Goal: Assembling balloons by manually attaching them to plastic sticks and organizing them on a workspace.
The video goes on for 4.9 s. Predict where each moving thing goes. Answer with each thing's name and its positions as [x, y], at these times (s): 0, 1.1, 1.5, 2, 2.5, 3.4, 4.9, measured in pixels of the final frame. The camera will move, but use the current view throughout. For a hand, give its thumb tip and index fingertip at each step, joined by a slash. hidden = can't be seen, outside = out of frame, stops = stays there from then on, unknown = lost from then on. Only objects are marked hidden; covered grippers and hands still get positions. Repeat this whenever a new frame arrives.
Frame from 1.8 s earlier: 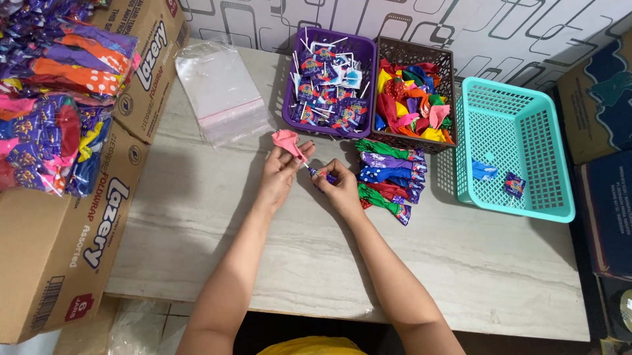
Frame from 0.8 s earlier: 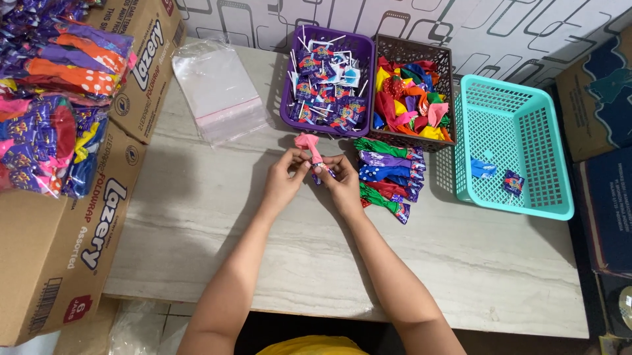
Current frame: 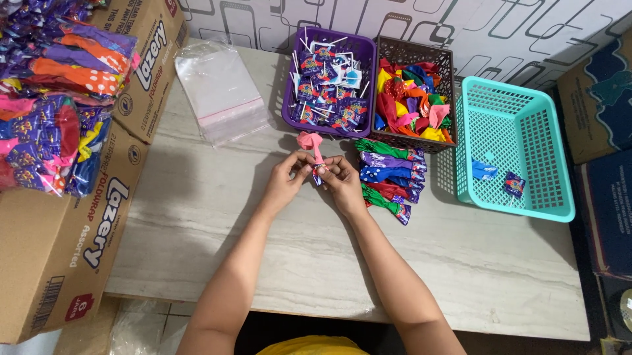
pink balloon: [313, 145] [326, 140] [310, 146] [312, 147] [320, 140] [317, 142] [315, 144]
left hand: [311, 165]/[314, 161] [328, 183]/[318, 158] [311, 166]/[311, 162] [311, 167]/[314, 167] [316, 170]/[317, 168] [314, 172]/[318, 152] [315, 172]/[314, 148]

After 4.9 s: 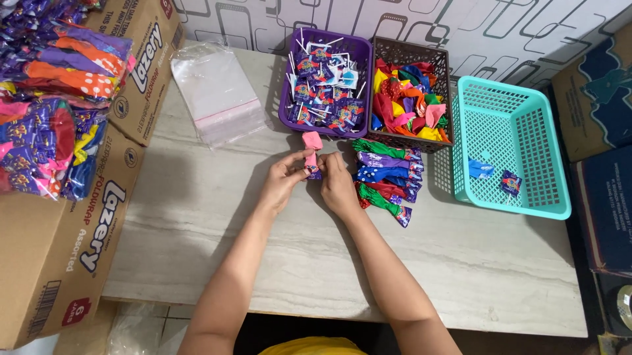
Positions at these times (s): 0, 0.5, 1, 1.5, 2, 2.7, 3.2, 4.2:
pink balloon: [312, 145] [307, 142] [294, 155] [298, 157] [297, 166] [303, 165] [300, 166] [348, 182]
purple-wrapped lollipop stick: [314, 171] [315, 168] [324, 169] [328, 167] [329, 167] [331, 166] [328, 168] [383, 187]
left hand: [312, 172]/[311, 149] [311, 170]/[305, 147] [298, 155]/[290, 137] [302, 159]/[295, 157] [296, 159]/[283, 163] [291, 158]/[290, 168] [287, 153]/[292, 166] [338, 180]/[337, 165]
right hand: [326, 168]/[320, 166] [315, 171]/[321, 154] [329, 164]/[323, 158] [319, 170]/[322, 159] [320, 172]/[330, 155] [318, 170]/[326, 156] [318, 171]/[326, 158] [380, 191]/[385, 181]

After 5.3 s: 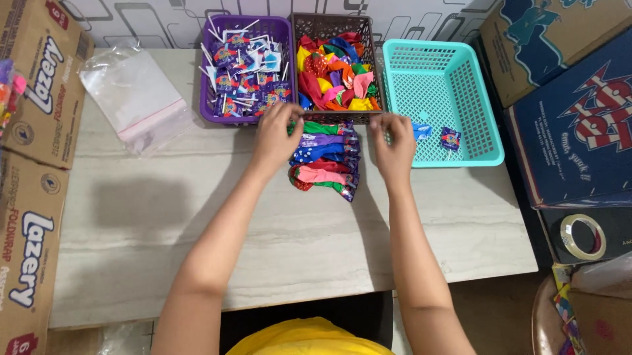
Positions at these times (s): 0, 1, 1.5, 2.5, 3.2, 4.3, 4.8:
red polka-dot balloon: [317, 65] [314, 62] [283, 63] [222, 151] [212, 157] stops
left hand: [302, 122]/[304, 115] [306, 50]/[305, 47] [261, 45]/[264, 57] [214, 148]/[213, 144] [197, 155]/[194, 152] [251, 92]/[253, 88] [255, 94]/[255, 92]
right hand: [373, 122]/[378, 126] [318, 74]/[319, 66] [304, 78]/[296, 77] [246, 151]/[248, 154] [237, 156]/[246, 145] [268, 100]/[274, 93] [273, 98]/[276, 92]

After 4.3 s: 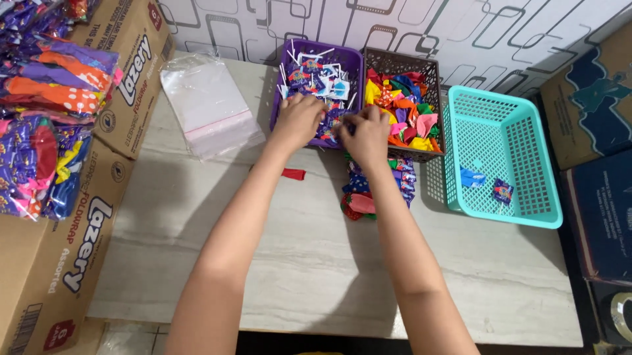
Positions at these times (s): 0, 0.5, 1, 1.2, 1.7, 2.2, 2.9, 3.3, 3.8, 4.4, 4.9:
purple-wrapped lollipop stick: hidden hidden hidden hidden hidden [336, 104] [327, 107] [304, 169] [308, 169] [300, 174] [296, 176]
left hand: [322, 116]/[324, 112] [327, 119]/[326, 117] [307, 106]/[303, 106] [303, 99]/[303, 99] [319, 108]/[324, 93] [315, 104]/[321, 93] [321, 104]/[317, 102] [291, 166]/[292, 163] [301, 181]/[300, 163] [294, 178]/[292, 170] [292, 180]/[291, 175]
right hand: [340, 127]/[346, 121] [344, 126]/[348, 120] [355, 114]/[357, 110] [340, 115]/[341, 114] [331, 113]/[339, 94] [346, 98]/[345, 95] [333, 105]/[344, 96] [304, 178]/[311, 164] [312, 178]/[318, 166] [303, 183]/[307, 170] [298, 186]/[296, 172]

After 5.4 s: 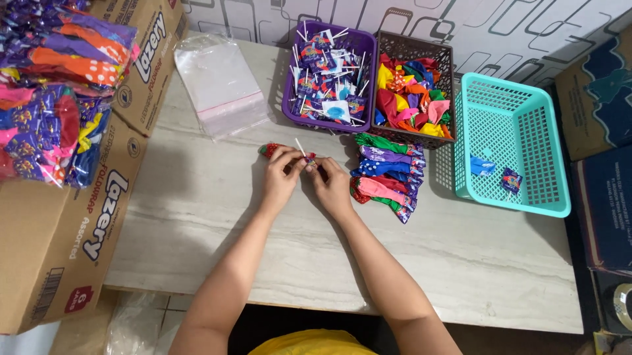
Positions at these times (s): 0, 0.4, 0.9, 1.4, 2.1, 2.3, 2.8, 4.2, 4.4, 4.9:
red polka-dot balloon: [275, 151] [275, 151] [275, 151] [294, 151] [294, 156] [295, 153] [300, 157] [318, 146] [319, 144] [314, 148]
purple-wrapped lollipop stick: [309, 160] [314, 164] [319, 161] [338, 154] [339, 164] [335, 167] [333, 171] [336, 168] [332, 169] [322, 176]
left hand: [306, 159]/[305, 155] [305, 161]/[305, 159] [309, 163]/[309, 159] [304, 166]/[305, 152] [298, 160]/[298, 158] [298, 162]/[300, 157] [305, 165]/[308, 160] [306, 162]/[307, 154] [319, 167]/[322, 161] [311, 163]/[317, 165]
right hand: [307, 166]/[310, 163] [312, 167]/[308, 160] [317, 165]/[317, 163] [336, 156]/[335, 158] [333, 165]/[336, 168] [330, 168]/[333, 170] [326, 172]/[328, 170] [330, 165]/[332, 155] [327, 165]/[328, 157] [317, 173]/[322, 163]

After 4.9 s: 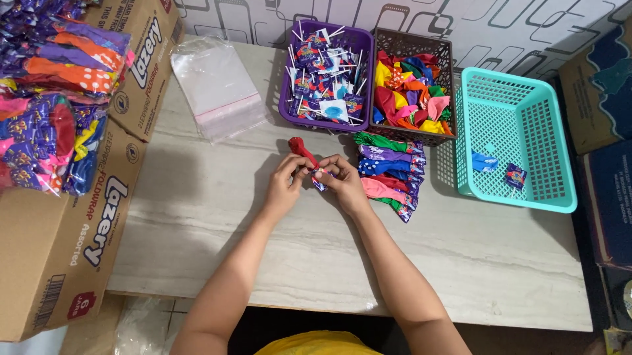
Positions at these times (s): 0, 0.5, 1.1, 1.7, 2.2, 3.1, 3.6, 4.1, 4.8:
red polka-dot balloon: [302, 151] [308, 144] [309, 142] [305, 147] [309, 142] [313, 137] [313, 145] [319, 144] [309, 143]
left hand: [307, 164]/[313, 166] [307, 166]/[311, 169] [307, 164]/[309, 161] [308, 166]/[309, 167] [312, 166]/[315, 169] [311, 167]/[309, 151] [315, 175]/[317, 157] [313, 170]/[312, 153] [308, 164]/[310, 148]

